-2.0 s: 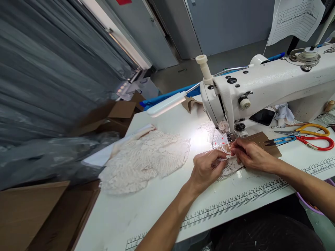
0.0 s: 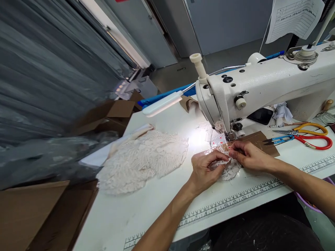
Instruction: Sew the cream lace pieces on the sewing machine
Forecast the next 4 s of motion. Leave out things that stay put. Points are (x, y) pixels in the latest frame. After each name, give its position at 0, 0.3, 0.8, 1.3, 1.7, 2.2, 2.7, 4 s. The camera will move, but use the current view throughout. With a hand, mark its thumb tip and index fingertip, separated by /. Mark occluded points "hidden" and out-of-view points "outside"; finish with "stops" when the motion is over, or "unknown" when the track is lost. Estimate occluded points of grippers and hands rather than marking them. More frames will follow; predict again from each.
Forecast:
small cream lace piece: (228, 168) (228, 169) (225, 157) (225, 156) (225, 156) (220, 167) (221, 166) (217, 158)
left hand: (225, 160)/(227, 162) (225, 163)/(231, 168) (218, 156)/(223, 158) (227, 161)/(227, 162) (231, 166)/(229, 165) (226, 158)/(227, 158) (224, 156)/(223, 160) (211, 151)/(211, 158)
right hand: (227, 153)/(230, 157) (231, 156)/(232, 157) (233, 143)/(235, 148) (226, 162)/(228, 154) (225, 162)/(224, 153) (228, 169)/(225, 157) (224, 161)/(232, 161) (244, 162)/(250, 160)

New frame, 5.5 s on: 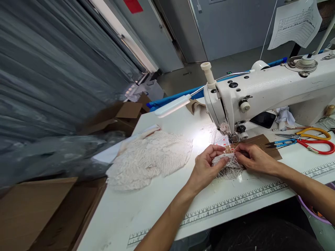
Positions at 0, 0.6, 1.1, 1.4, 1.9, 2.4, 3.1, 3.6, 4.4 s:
left hand: (230, 158)/(225, 151) (226, 161)/(230, 167) (226, 160)/(228, 168) (226, 159)/(228, 168) (224, 158)/(226, 165) (225, 159)/(227, 167) (221, 158)/(226, 161) (221, 163)/(226, 165) (227, 165)/(230, 167)
right hand: (233, 155)/(235, 159) (236, 155)/(233, 157) (231, 162)/(230, 164) (233, 157)/(234, 162) (234, 146)/(235, 151) (229, 159)/(229, 162) (232, 182)/(241, 186) (239, 153)/(234, 152) (234, 159)/(238, 165)

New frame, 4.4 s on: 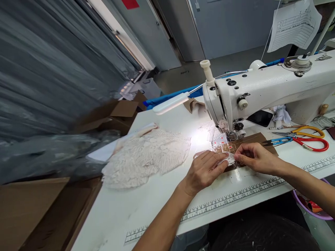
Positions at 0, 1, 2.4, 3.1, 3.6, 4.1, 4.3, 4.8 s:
left hand: (225, 162)/(228, 164) (227, 170)/(231, 171) (224, 157)/(227, 157) (226, 153)/(226, 158) (226, 152)/(224, 157) unknown
right hand: (232, 157)/(236, 162) (238, 158)/(233, 161) (247, 166)/(248, 154) (228, 147)/(230, 153) (230, 150)/(232, 154) (232, 154)/(234, 156) stops

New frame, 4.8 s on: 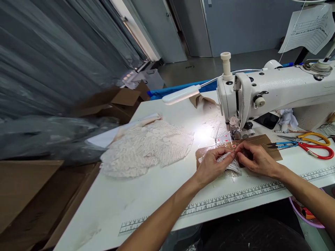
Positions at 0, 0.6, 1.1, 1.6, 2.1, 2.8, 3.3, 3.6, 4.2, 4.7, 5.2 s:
left hand: (234, 154)/(236, 157) (232, 157)/(234, 161) (231, 156)/(234, 160) (235, 155)/(236, 155) (234, 155)/(231, 161) (234, 154)/(235, 157) (233, 155)/(234, 158) (236, 160)/(238, 162) (232, 151)/(235, 147) (232, 153)/(235, 146) (228, 173)/(232, 155)
right hand: (238, 154)/(237, 156) (237, 155)/(239, 156) (235, 157)/(235, 157) (236, 153)/(237, 157) (235, 148)/(240, 151) (234, 156)/(239, 158) (233, 152)/(239, 154) (239, 154)/(240, 156) (244, 147)/(241, 148) (245, 132)/(248, 139) (244, 159)/(252, 163)

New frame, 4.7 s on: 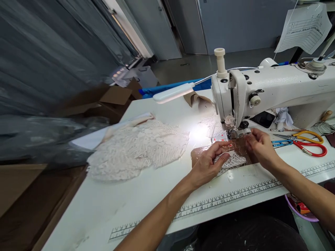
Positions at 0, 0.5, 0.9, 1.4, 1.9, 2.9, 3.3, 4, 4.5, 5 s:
small cream lace piece: (230, 160) (231, 165) (212, 155) (218, 152) (220, 154) (221, 154) (219, 152) (221, 150) stops
left hand: (228, 153)/(231, 145) (224, 174)/(228, 155) (218, 137)/(218, 131) (224, 159)/(228, 144) (223, 152)/(226, 145) (227, 155)/(230, 150) (228, 153)/(230, 154) stops
right hand: (241, 132)/(244, 139) (240, 159)/(248, 163) (236, 169)/(241, 167) (242, 149)/(243, 150) (228, 150)/(228, 150) (233, 150)/(233, 151) (236, 144)/(236, 148) (235, 149)/(227, 146) (239, 146)/(230, 144) (240, 146)/(234, 148)

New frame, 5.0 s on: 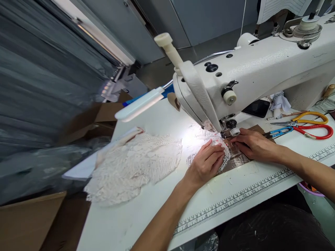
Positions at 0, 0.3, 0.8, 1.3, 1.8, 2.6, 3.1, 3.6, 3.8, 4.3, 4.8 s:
small cream lace piece: (214, 152) (213, 153) (211, 150) (211, 150) (212, 150) (212, 149) (213, 148) (211, 147) (211, 147) (211, 146) (207, 143)
left hand: (222, 155)/(226, 155) (222, 154)/(225, 155) (219, 151)/(222, 149) (221, 152)/(224, 145) (223, 153)/(225, 144) (223, 156)/(226, 144) (223, 156)/(226, 143) (221, 151)/(227, 144) (221, 151)/(227, 144) (222, 150)/(227, 145) (219, 145)/(224, 142)
right hand: (235, 143)/(230, 146) (236, 151)/(226, 151) (236, 153)/(225, 155) (236, 153)/(226, 156) (234, 153)/(225, 155) (235, 152)/(224, 151) (236, 152)/(227, 151) (238, 144)/(232, 145) (236, 150)/(229, 150) (236, 152)/(227, 153) (240, 138)/(240, 145)

